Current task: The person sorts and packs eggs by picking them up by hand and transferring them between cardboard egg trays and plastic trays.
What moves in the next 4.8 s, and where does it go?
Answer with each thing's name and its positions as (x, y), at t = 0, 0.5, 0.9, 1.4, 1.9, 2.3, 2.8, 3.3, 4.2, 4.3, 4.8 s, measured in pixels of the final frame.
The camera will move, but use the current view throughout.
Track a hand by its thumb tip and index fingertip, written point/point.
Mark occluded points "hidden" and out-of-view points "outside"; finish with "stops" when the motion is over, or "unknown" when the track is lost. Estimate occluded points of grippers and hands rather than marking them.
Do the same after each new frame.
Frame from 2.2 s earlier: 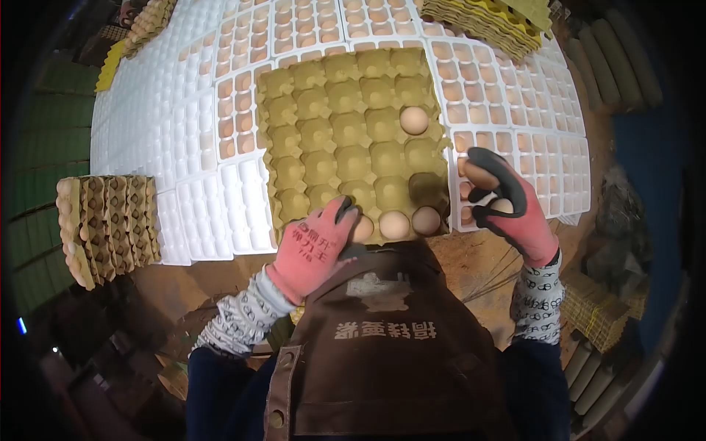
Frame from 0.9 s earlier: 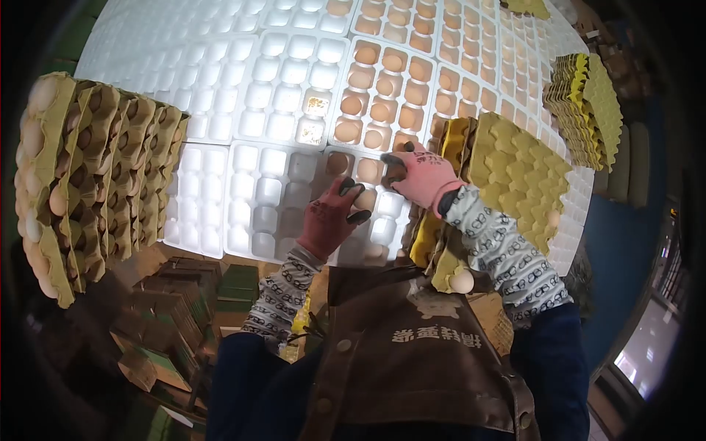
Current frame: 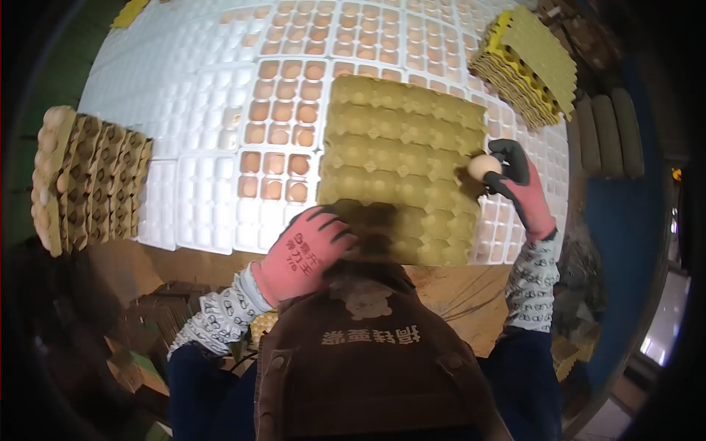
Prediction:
olive cardboard egg tray: (403, 168) (403, 168) (405, 170) (573, 44) (542, 55) stops
light brown egg: (483, 168) (268, 205) hidden hidden hidden hidden hidden hidden hidden hidden hidden
handful of brown eggs: hidden hidden hidden (366, 111) (306, 96) (329, 90) (262, 141) (238, 241) (214, 230) stops
handful of brown eggs: hidden hidden hidden hidden (427, 115) (400, 116) (404, 132) (254, 225) hidden hidden hidden
handful of brown eggs: hidden hidden hidden hidden hidden hidden hidden hidden hidden (364, 141) (364, 172)
left hand: (347, 269)/(356, 236) (266, 228)/(263, 207) (324, 233)/(320, 190) (364, 122)/(356, 85) (310, 68)/(321, 72) (344, 99)/(343, 69) (261, 141)/(268, 126) (222, 248)/(228, 232) (253, 210)/(243, 191) (328, 226)/(330, 193) (341, 169)/(337, 143)
right hand: (491, 175)/(494, 148) (282, 221)/(273, 207) (472, 220)/(486, 199) (612, 96)/(616, 96) (433, 137)/(421, 105) (408, 131)/(390, 98) (418, 152)/(403, 119) (263, 248)/(249, 226) (355, 147)/(348, 101) (375, 151)/(360, 113) (367, 174)/(352, 142)

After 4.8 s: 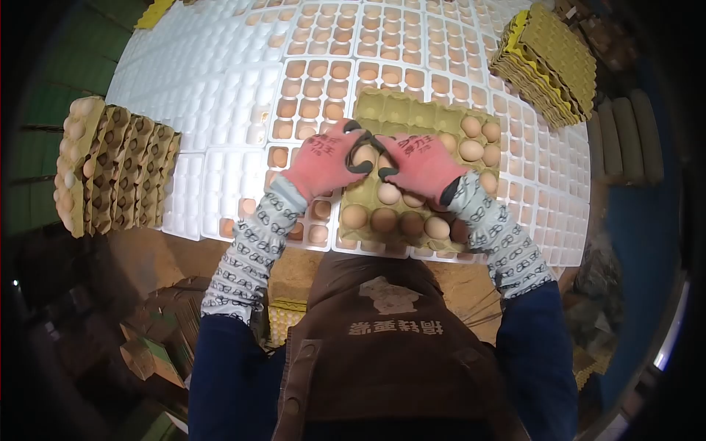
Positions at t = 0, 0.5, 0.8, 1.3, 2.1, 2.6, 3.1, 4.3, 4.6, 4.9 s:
handful of brown eggs: (365, 158) (350, 155) (343, 194) (212, 226) (221, 161) hidden hidden hidden hidden hidden
handful of brown eggs: (388, 165) (390, 184) (396, 179) (247, 175) hidden hidden hidden hidden hidden hidden
handful of brown eggs: hidden hidden hidden hidden hidden (375, 183) (403, 199) (208, 122) hidden hidden
handful of brown eggs: hidden hidden hidden hidden hidden (497, 167) (479, 165) (236, 110) hidden hidden
left hand: (366, 161)/(363, 136) (358, 165)/(351, 133) (356, 234)/(355, 190) (193, 222)/(219, 210) (223, 172)/(214, 153) (384, 204)/(392, 176) (419, 224)/(427, 182) (209, 110)/(203, 97) (229, 106)/(231, 95) (317, 89)/(319, 69)
right hand: (391, 168)/(377, 136) (404, 205)/(393, 178) (402, 201)/(393, 171) (256, 179)/(248, 163) (258, 165)/(247, 136) (511, 162)/(491, 149) (490, 174)/(480, 152) (236, 111)/(231, 100) (322, 72)/(320, 46) (482, 144)/(473, 103)

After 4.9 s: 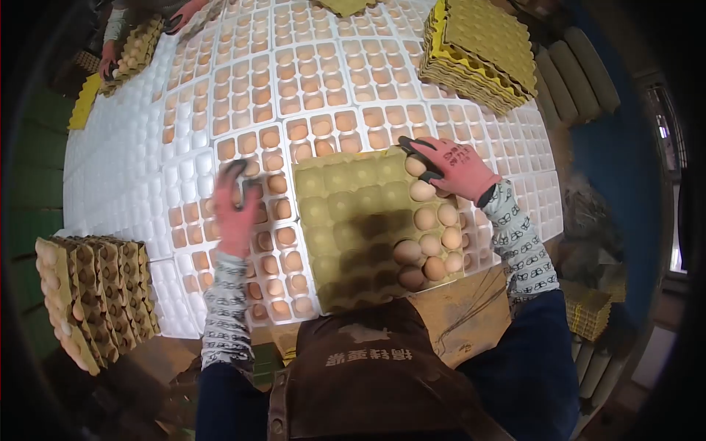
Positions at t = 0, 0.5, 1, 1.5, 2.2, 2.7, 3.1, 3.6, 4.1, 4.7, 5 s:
handful of brown eggs: hidden (429, 174) (410, 215) (327, 283) (162, 197) hidden hidden hidden hidden hidden hidden
handful of brown eggs: (417, 164) (444, 160) (447, 180) (380, 180) (189, 146) hidden hidden hidden hidden hidden hidden
handful of brown eggs: hidden hidden hidden hidden hidden hidden hidden (400, 267) (434, 270) (330, 332) (210, 344)
handful of brown eggs: hidden hidden hidden hidden hidden hidden (449, 215) (451, 215) (454, 249) (463, 254) (222, 287)
left hand: (252, 185)/(245, 164) (436, 177)/(430, 152) (423, 227)/(409, 196) (323, 284)/(333, 254) (162, 197)/(156, 180) (178, 181)/(173, 163) (435, 263)/(446, 240) (421, 260)/(415, 245) (441, 286)/(439, 249) (288, 331)/(340, 309) (192, 349)/(208, 327)
right hand: (432, 182)/(411, 143) (440, 158)/(441, 133) (459, 178)/(450, 157) (377, 187)/(355, 173) (187, 142)/(185, 137) (326, 108)/(314, 81) (462, 227)/(450, 203) (452, 225)/(444, 197) (458, 248)/(448, 218) (469, 266)/(465, 240) (228, 296)/(227, 271)

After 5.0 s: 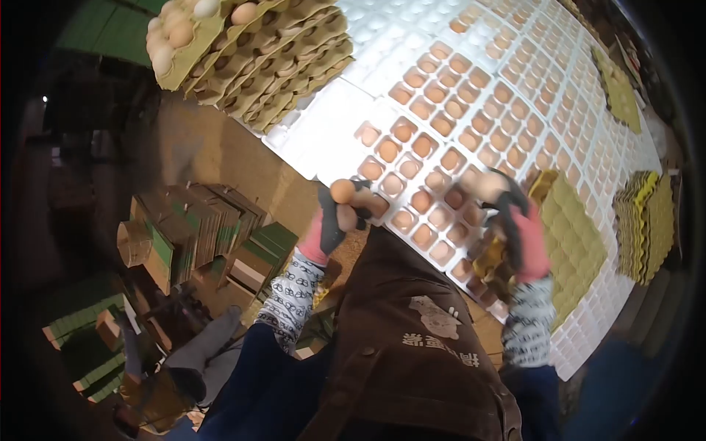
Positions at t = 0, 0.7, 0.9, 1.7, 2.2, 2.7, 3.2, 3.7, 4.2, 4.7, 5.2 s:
olive cardboard egg tray: (565, 251) (565, 251) (565, 251) (661, 242) (665, 226) stops
yellow plastic egg tray: (491, 251) (491, 251) (491, 251) (491, 251) (539, 256) (548, 249) (448, 154) (439, 155) stops
handful of brown eggs: (351, 202) (310, 143) hidden hidden hidden hidden hidden hidden hidden hidden hidden
handful of brown eggs: (485, 185) (369, 108) hidden hidden hidden hidden hidden hidden hidden hidden hidden
handful of brown eggs: hidden hidden hidden hidden hidden hidden hidden (419, 88) (409, 43) (360, 83) (360, 71)
handful of brown eggs: hidden hidden hidden hidden hidden hidden hidden (492, 83) (498, 77) (449, 57) (391, 61)
left hand: (330, 187)/(361, 186) (311, 153)/(306, 134) (318, 149)/(312, 131) (545, 199)/(545, 187) (520, 232)/(512, 210) (523, 222)/(516, 198) (397, 114)/(397, 104) (425, 87)/(421, 75) (414, 53)/(416, 40) (359, 75)/(373, 81) (360, 81)/(353, 60)
right hand: (502, 202)/(496, 180) (362, 105)/(361, 95) (333, 133)/(330, 113) (644, 301)/(640, 298) (612, 265)/(608, 262) (568, 277)/(573, 269) (514, 175)/(506, 179) (491, 93)/(491, 71) (496, 73)/(491, 65) (452, 56)/(448, 53) (393, 56)/(391, 49)

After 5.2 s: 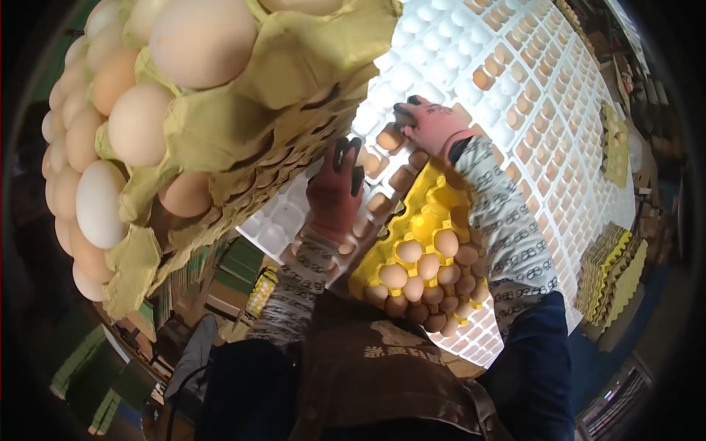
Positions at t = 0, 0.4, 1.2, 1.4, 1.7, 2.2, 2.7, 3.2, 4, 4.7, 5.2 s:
handful of brown eggs: (362, 162) (376, 157) hidden hidden hidden hidden hidden hidden hidden hidden hidden
handful of brown eggs: hidden hidden (449, 243) (418, 260) (405, 253) (432, 209) (445, 73) hidden hidden hidden hidden
handful of brown eggs: hidden hidden (528, 259) (475, 264) (505, 284) (506, 256) (493, 110) (492, 112) hidden hidden hidden
handful of brown eggs: hidden hidden hidden hidden hidden hidden hidden hidden (502, 240) (502, 248) (490, 178)
handful of brown eggs: hidden hidden hidden hidden hidden hidden hidden hidden (529, 243) (524, 279) (556, 204)
left hand: (360, 174)/(354, 145) (374, 163)/(374, 140) (450, 252)/(459, 226) (410, 275)/(430, 245) (415, 278)/(423, 231) (441, 224)/(449, 200) (457, 84)/(445, 67) (479, 65)/(488, 53) (501, 240)/(526, 226) (508, 256)/(512, 240) (499, 190)/(503, 176)
right hand: (402, 130)/(398, 111) (397, 105)/(388, 76) (522, 265)/(529, 244) (479, 277)/(486, 244) (515, 293)/(513, 261) (510, 270)/(508, 234) (482, 130)/(491, 98) (497, 111)/(502, 91) (528, 259)/(542, 239) (513, 294)/(527, 269) (567, 211)/(557, 198)

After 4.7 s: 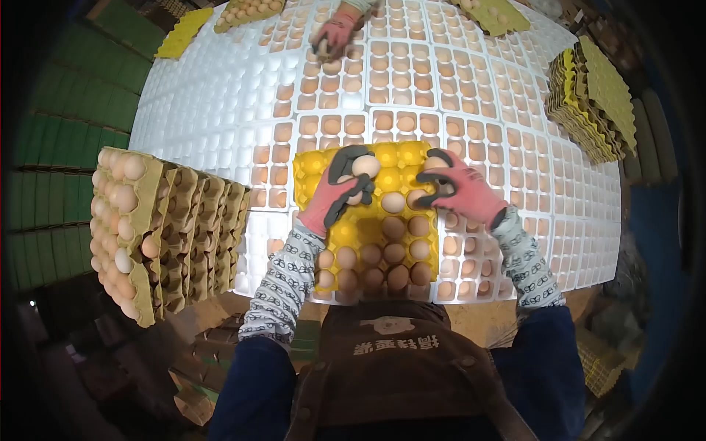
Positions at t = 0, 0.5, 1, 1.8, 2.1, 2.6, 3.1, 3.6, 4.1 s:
handful of brown eggs: (359, 176) (303, 146) (256, 107) hidden hidden hidden hidden hidden hidden
handful of brown eggs: (430, 181) (404, 102) (281, 79) hidden hidden hidden hidden hidden hidden
handful of brown eggs: hidden hidden hidden hidden hidden (359, 233) (322, 232) (322, 264) (256, 264)
handful of brown eggs: hidden hidden hidden hidden hidden hidden (401, 247) (388, 245) (265, 226)
left hand: (365, 178)/(368, 164) (312, 146)/(318, 135) (245, 106)/(253, 105) (242, 100)/(235, 89) (360, 225)/(362, 193) (377, 249)/(374, 225) (330, 245)/(330, 216) (332, 282)/(327, 260) (252, 275)/(248, 263)
right hand: (436, 202)/(423, 171) (413, 95)/(407, 97) (285, 91)/(280, 70) (292, 68)/(290, 56) (429, 181)/(421, 145) (447, 248)/(446, 220) (395, 269)/(394, 239) (390, 242)/(381, 238) (273, 233)/(259, 220)

